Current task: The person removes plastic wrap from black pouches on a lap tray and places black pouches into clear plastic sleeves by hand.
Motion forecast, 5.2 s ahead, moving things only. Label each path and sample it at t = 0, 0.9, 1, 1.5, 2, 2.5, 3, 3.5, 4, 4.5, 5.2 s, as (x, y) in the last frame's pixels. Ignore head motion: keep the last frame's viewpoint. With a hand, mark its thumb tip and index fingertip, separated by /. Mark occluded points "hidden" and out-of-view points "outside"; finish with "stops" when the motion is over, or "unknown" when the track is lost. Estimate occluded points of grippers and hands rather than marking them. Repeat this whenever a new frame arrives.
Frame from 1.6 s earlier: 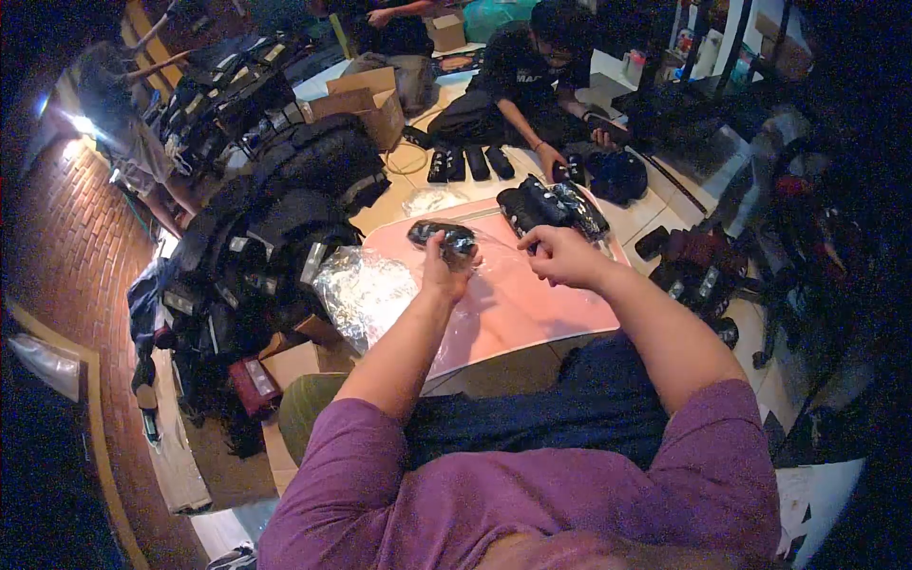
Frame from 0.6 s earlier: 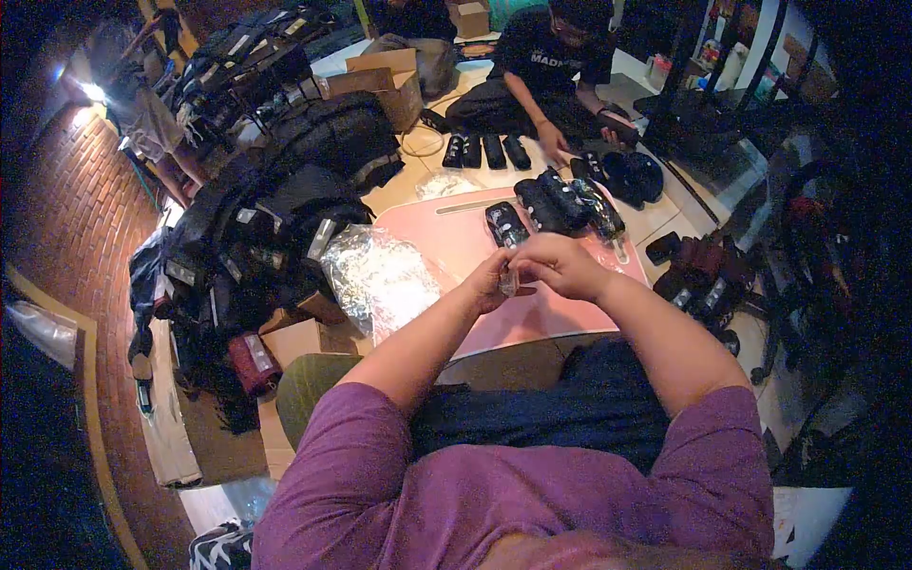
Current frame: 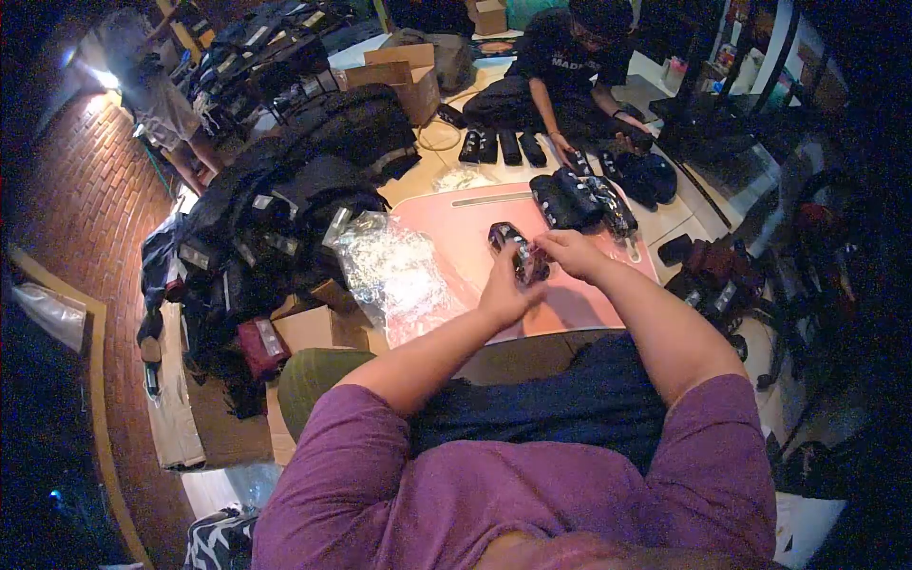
black pouch in clear plastic: (517, 252) (509, 257) (508, 256) (512, 260) (516, 267) (521, 259) (519, 254) (522, 253) (535, 245) (626, 267) hidden
left hand: (536, 272)/(518, 246) (515, 267)/(514, 267) (514, 266)/(512, 269) (505, 264)/(498, 269) (516, 272)/(516, 271) (514, 263)/(528, 267) (515, 246)/(525, 248) (497, 242)/(518, 245) (500, 239)/(523, 250) (489, 214)/(500, 225) (418, 305)/(414, 257)
right hand: (537, 241)/(532, 248) (525, 260)/(529, 265) (524, 259)/(528, 263) (525, 256)/(531, 258) (526, 256)/(528, 261) (526, 235)/(531, 254) (522, 231)/(527, 251) (528, 226)/(530, 238) (529, 265)/(540, 253) (637, 281)/(644, 276) (583, 217)/(587, 210)

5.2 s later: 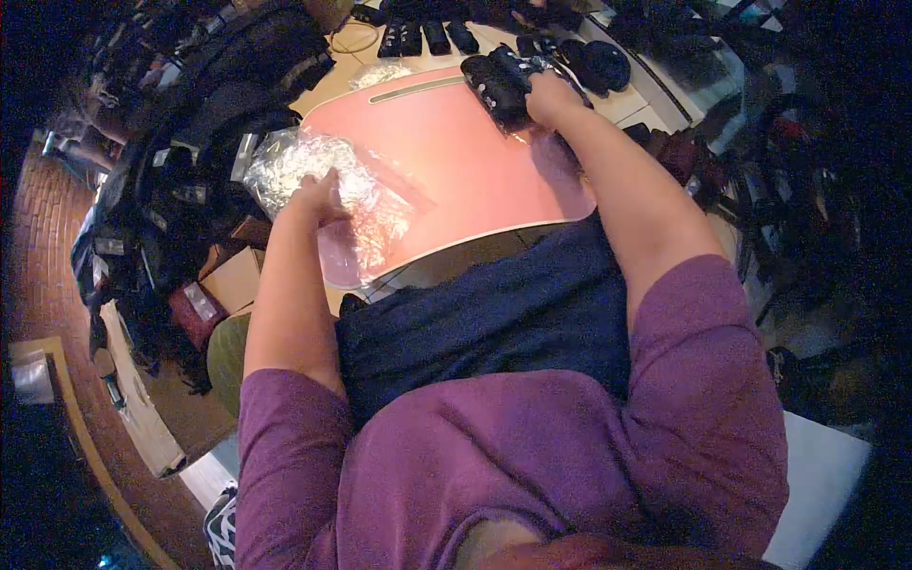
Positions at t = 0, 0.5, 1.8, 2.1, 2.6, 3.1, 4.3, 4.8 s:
clear plastic sleeve: (368, 192) (392, 167) (388, 151) (375, 155) (372, 157) (373, 155) (471, 137) (472, 126)
left hand: (344, 222)/(332, 168) (375, 181)/(347, 161) (329, 155)/(321, 138) (336, 158)/(319, 143) (343, 157)/(319, 144) (350, 155)/(323, 142) (383, 112)/(373, 98) (431, 119)/(432, 113)
right hand: (530, 97)/(534, 90) (520, 95)/(539, 86) (459, 162)/(469, 161) (412, 137)/(422, 146) (399, 139)/(390, 142) (393, 157)/(394, 149) (570, 110)/(552, 101) (515, 103)/(535, 95)

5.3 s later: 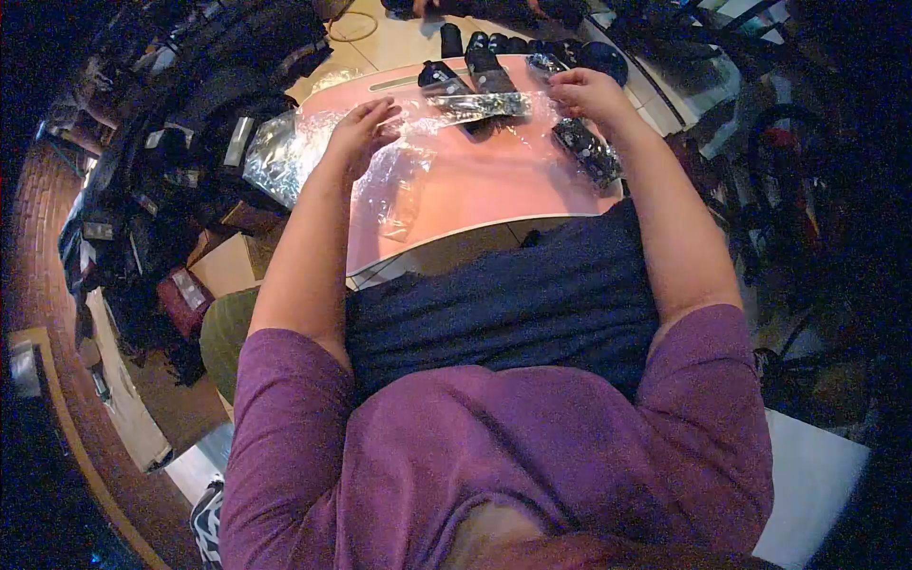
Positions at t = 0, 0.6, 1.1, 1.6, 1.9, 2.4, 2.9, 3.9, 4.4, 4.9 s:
clear plastic sleeve: (467, 110) (452, 108) (460, 109) (461, 109) (459, 104) (477, 88) (449, 75) (433, 101) (487, 157) (478, 144)
left hand: (386, 104)/(392, 102) (373, 91)/(375, 104) (406, 96)/(399, 95) (423, 96)/(417, 83) (431, 88)/(428, 82) (444, 80)/(449, 61) (407, 56)/(412, 61) (338, 63)/(341, 70) (440, 123)/(433, 130) (401, 97)/(401, 106)
right hand: (552, 92)/(553, 84) (555, 65)/(532, 79) (523, 106)/(529, 101) (498, 104)/(501, 114) (490, 99)/(486, 82) (509, 62)/(500, 75) (488, 128)/(485, 116) (533, 94)/(527, 97) (546, 155)/(551, 152) (560, 113)/(562, 117)

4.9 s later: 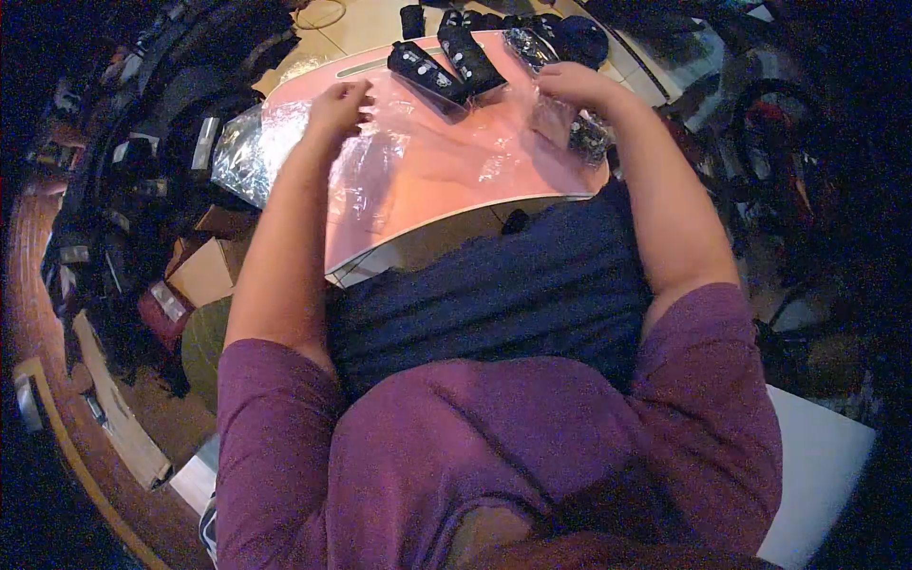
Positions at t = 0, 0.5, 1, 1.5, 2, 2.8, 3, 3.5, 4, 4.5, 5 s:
clear plastic sleeve: (453, 125) (389, 116) (381, 122) (379, 126) (384, 132) (380, 139) (374, 122) (404, 107) (390, 140) (362, 122) (315, 118)
left hand: (367, 82)/(369, 91) (327, 104)/(333, 110) (323, 112)/(332, 113) (330, 113)/(333, 119) (331, 113)/(336, 114) (316, 126)/(299, 145) (297, 103)/(263, 110) (389, 74)/(422, 71) (377, 77)/(422, 82) (319, 92)/(344, 88) (306, 109)/(314, 102)
right hand: (540, 89)/(541, 93) (458, 102)/(453, 90) (426, 153)/(419, 146) (428, 153)/(428, 151) (423, 137)/(431, 116) (448, 96)/(448, 96) (453, 82)/(450, 82) (444, 78)/(442, 60) (426, 135)/(404, 133) (433, 155)/(423, 151) (484, 64)/(487, 59)

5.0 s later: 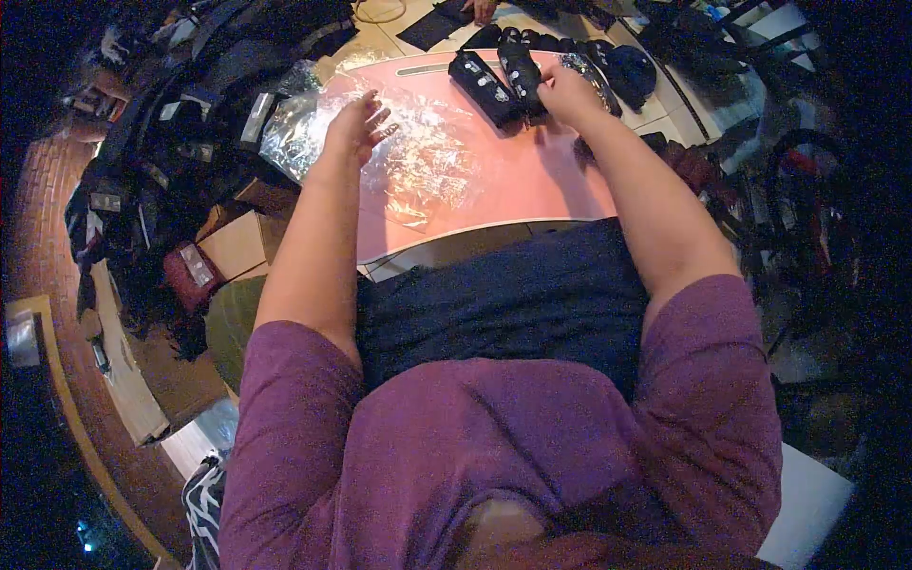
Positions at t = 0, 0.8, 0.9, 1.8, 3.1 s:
clear plastic sleeve: (373, 111) (403, 110) (401, 111) (407, 118) (430, 103)
black pouch with white print: (523, 77) (538, 99) (548, 87) (584, 83) (512, 129)
left hand: (367, 101)/(374, 96) (473, 123)/(449, 93) (479, 130)/(446, 93) (468, 158)/(448, 124) (469, 98)/(462, 94)
right hand: (543, 85)/(545, 81) (535, 122)/(545, 119) (546, 103)/(552, 97) (586, 73)/(571, 82) (501, 146)/(514, 90)

